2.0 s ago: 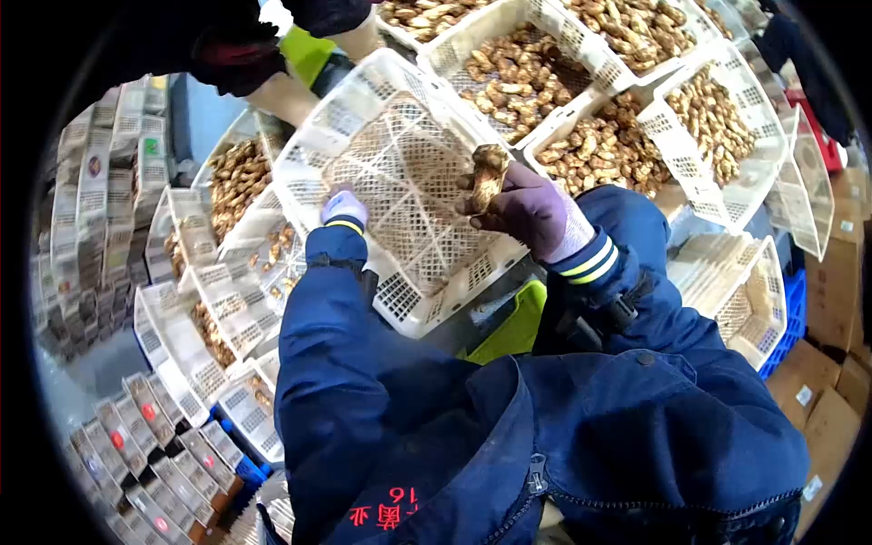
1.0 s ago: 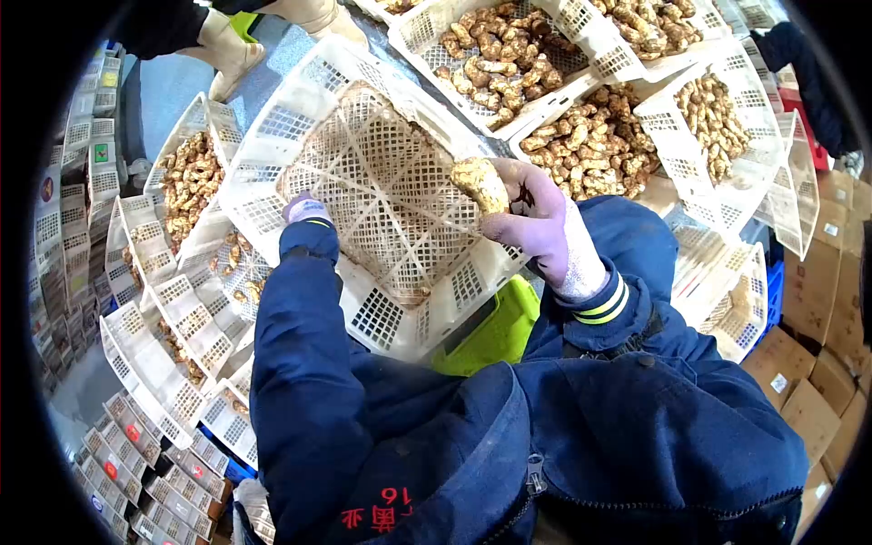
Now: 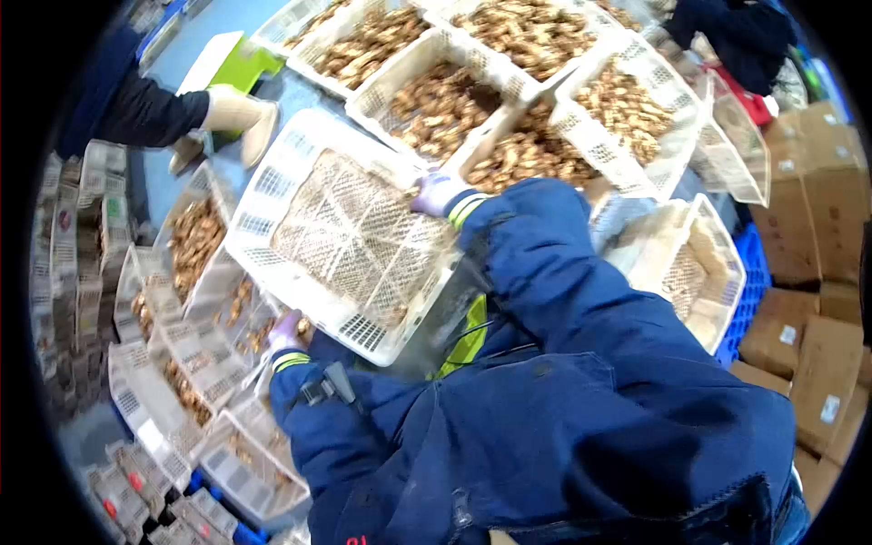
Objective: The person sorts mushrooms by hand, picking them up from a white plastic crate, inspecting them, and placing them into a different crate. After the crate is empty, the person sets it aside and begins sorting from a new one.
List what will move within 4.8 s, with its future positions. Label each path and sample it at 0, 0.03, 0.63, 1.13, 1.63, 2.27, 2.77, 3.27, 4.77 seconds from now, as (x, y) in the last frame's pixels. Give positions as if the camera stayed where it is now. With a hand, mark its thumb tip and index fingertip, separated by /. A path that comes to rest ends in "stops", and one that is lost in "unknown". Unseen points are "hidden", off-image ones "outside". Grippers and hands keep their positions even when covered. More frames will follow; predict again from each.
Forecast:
empty white plastic crate: (352, 234) (349, 234) (687, 159) (694, 288) (702, 250) stops
large brown-capped mushroom: (413, 193) (412, 190) (841, 226) (717, 374) (677, 253) (403, 327) (410, 338) (421, 378) (359, 392)
small slender mushroom: (302, 327) (302, 327) (637, 205) (502, 258) (438, 283) (350, 366) (327, 385) (307, 460) hidden
left hand: (295, 312)/(293, 308) (296, 312)/(296, 308) (642, 218)/(653, 115) (675, 356)/(694, 347) (424, 286)/(446, 251) (357, 389)/(324, 339) (323, 406)/(309, 364) (302, 472)/(289, 441) (392, 428)/(383, 401)
right hand: (415, 199)/(425, 190) (413, 199)/(422, 190) (828, 222)/(841, 214) (721, 369)/(723, 369) (707, 260)/(671, 228) (419, 325)/(415, 323) (419, 341)/(433, 336) (430, 374)/(405, 379) (384, 399)/(350, 395)

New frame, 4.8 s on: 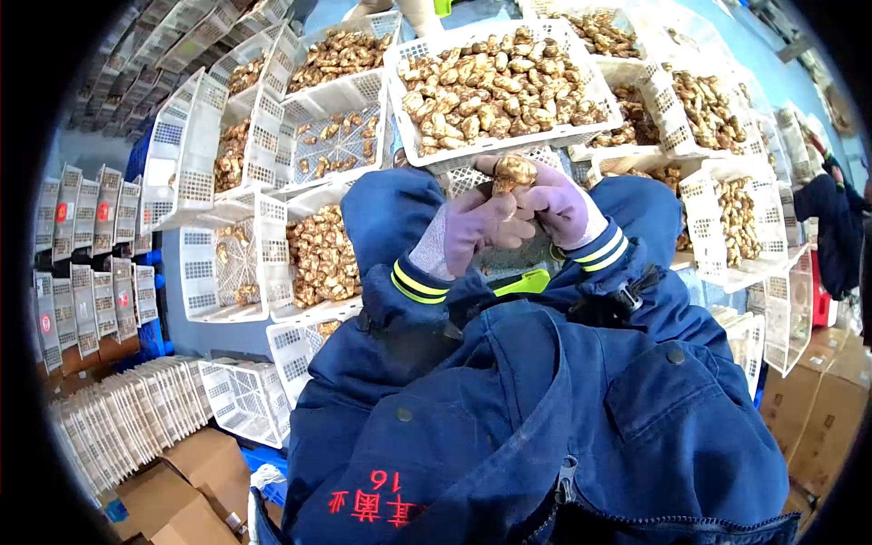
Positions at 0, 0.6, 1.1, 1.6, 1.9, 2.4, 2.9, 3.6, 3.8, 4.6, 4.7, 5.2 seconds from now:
large brown-capped mushroom: (512, 177) (481, 172) (222, 134) hidden hidden hidden hidden hidden hidden hidden hidden hidden
long pale mushroom: hidden hidden hidden hidden hidden hidden (498, 62) (448, 122) (454, 133) (446, 116) (447, 116) (485, 109)
plump brown mushroom: hidden hidden hidden hidden hidden hidden (434, 61) (434, 61) (432, 70) (442, 68) (443, 68) (455, 66)
short brown mushroom: hidden hidden hidden hidden hidden hidden hidden hidden hidden hidden (483, 60) (542, 96)
left hand: (509, 230)/(523, 202) (489, 184)/(469, 164) (210, 141)/(241, 133) (443, 106)/(439, 101) (417, 120)/(401, 117) (444, 117)/(433, 111) (456, 109)/(468, 115) (450, 113)/(447, 113) (441, 113)/(447, 118) (418, 100)/(443, 106) (422, 103)/(444, 106) (452, 95)/(476, 82)
right hand: (527, 199)/(492, 181) (532, 185)/(511, 159) (542, 193)/(526, 181) (601, 130)/(605, 113) (588, 135)/(590, 127) (566, 107)/(564, 101) (495, 84)/(499, 71) (453, 100)/(439, 88) (458, 94)/(455, 84) (475, 73)/(476, 60) (483, 61)/(495, 62) (542, 78)/(521, 79)

